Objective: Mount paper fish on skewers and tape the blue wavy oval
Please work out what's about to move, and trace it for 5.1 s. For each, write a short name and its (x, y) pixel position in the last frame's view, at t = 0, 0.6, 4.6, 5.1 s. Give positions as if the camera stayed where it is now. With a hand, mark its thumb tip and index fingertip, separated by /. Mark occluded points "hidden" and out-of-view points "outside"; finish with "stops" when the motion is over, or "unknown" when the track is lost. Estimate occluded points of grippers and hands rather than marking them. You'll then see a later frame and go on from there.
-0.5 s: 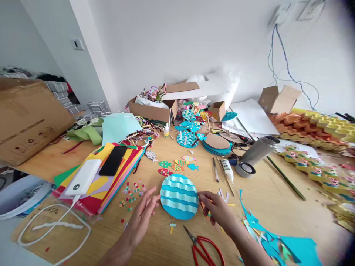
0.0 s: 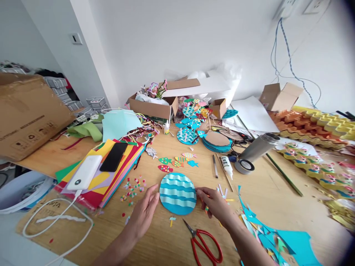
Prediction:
right hand: (197, 191)/(193, 194) (207, 203)/(205, 197) unknown

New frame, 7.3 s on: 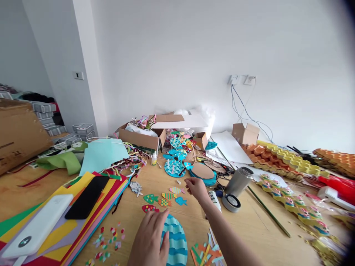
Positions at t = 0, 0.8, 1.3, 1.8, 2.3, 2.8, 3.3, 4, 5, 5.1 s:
left hand: (164, 227)/(170, 210) (176, 181)/(178, 181) (175, 182)/(177, 182) (175, 182)/(177, 182) (175, 183)/(177, 182) (176, 182)/(177, 182) (177, 181)/(178, 181) (179, 182)/(179, 178) (174, 182)/(177, 179) (174, 183)/(177, 180)

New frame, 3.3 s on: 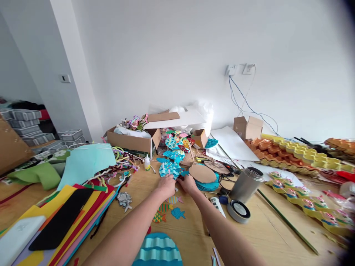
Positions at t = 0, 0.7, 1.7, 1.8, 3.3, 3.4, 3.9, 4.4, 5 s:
left hand: (173, 188)/(175, 187) (175, 188)/(176, 184) (168, 191)/(173, 185) (168, 192)/(172, 187) (86, 259)/(94, 240) (87, 260)/(95, 249) outside outside outside
right hand: (177, 178)/(179, 175) (176, 178)/(177, 175) (183, 182)/(183, 181) (183, 183)/(184, 181) (188, 196)/(190, 195) (182, 191)/(184, 191) (115, 192)/(117, 186) (117, 188)/(119, 183) (127, 189)/(124, 193)

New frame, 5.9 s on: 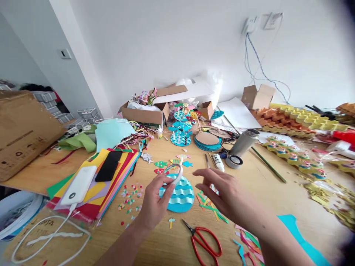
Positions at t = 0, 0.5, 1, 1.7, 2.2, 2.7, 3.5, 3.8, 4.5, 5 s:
red-handled scissors: (200, 238) (198, 239) (218, 208) (204, 199) (204, 202) (214, 206) (215, 208) (211, 206) (205, 205) (196, 217)
thin roll of white tape: (172, 176) (167, 169) (177, 175) (177, 185) (181, 199) (183, 205) (176, 202) (175, 208) (178, 206) (173, 201)
left hand: (172, 185)/(175, 184) (168, 177)/(168, 174) (173, 181)/(175, 184) (181, 201)/(186, 198) (187, 203)/(191, 188) (188, 202)/(194, 197) (186, 207)/(185, 197) (182, 212)/(185, 200) (183, 201)/(181, 208) (175, 199)/(176, 206)
right hand: (199, 185)/(193, 179) (213, 245)/(207, 248) (217, 221)/(215, 227) (192, 194)/(189, 190) (195, 197)/(193, 200) (196, 199)/(195, 202) (199, 200)/(198, 202) (193, 200)/(192, 202) (193, 199)/(189, 201) (184, 219)/(196, 231)

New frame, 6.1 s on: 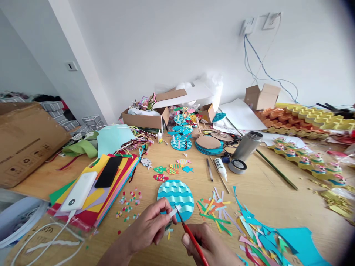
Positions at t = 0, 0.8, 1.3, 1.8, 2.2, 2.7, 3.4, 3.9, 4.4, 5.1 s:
red-handled scissors: (189, 233) (189, 233) (189, 235) (188, 235) (188, 236) (190, 237) (183, 247) (193, 258) (198, 264) outside
thin roll of white tape: (169, 216) (169, 216) (169, 217) (168, 218) (166, 218) (158, 204) (160, 207) (157, 200) stops
small snippet of white tape: hidden hidden hidden hidden hidden (178, 209) (168, 225) (165, 216) (167, 214) (172, 211)
left hand: (174, 213)/(174, 221) (172, 213)/(174, 221) (171, 214)/(172, 222) (171, 214)/(172, 222) (170, 214)/(171, 223) (164, 205)/(163, 209) (169, 223)/(168, 203) (167, 213)/(164, 199) (169, 210)/(162, 198) (171, 209)/(165, 195)
right hand: (176, 238)/(192, 258) (176, 234)/(195, 251) (176, 238)/(195, 251) (179, 237)/(193, 252) (182, 238)/(191, 246) (185, 236)/(195, 242) (182, 249)/(192, 249) outside/(200, 258) unknown

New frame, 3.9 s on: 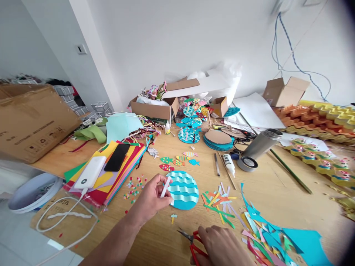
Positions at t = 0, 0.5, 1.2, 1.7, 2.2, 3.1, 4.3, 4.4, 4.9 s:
red-handled scissors: (195, 243) (200, 248) (209, 258) stops
thin roll of white tape: (165, 188) (165, 187) (167, 189) (161, 189) (164, 204) (162, 217) (165, 234) stops
small snippet of white tape: (172, 202) (174, 201) (180, 199) (191, 203) (190, 204) (191, 206) (191, 209) (191, 207) (190, 210)
left hand: (174, 201)/(171, 187) (177, 198)/(169, 186) (179, 197)/(173, 183) (169, 195)/(166, 185) (161, 205)/(171, 200) (169, 233)/(174, 243) (183, 208)/(186, 210) stops

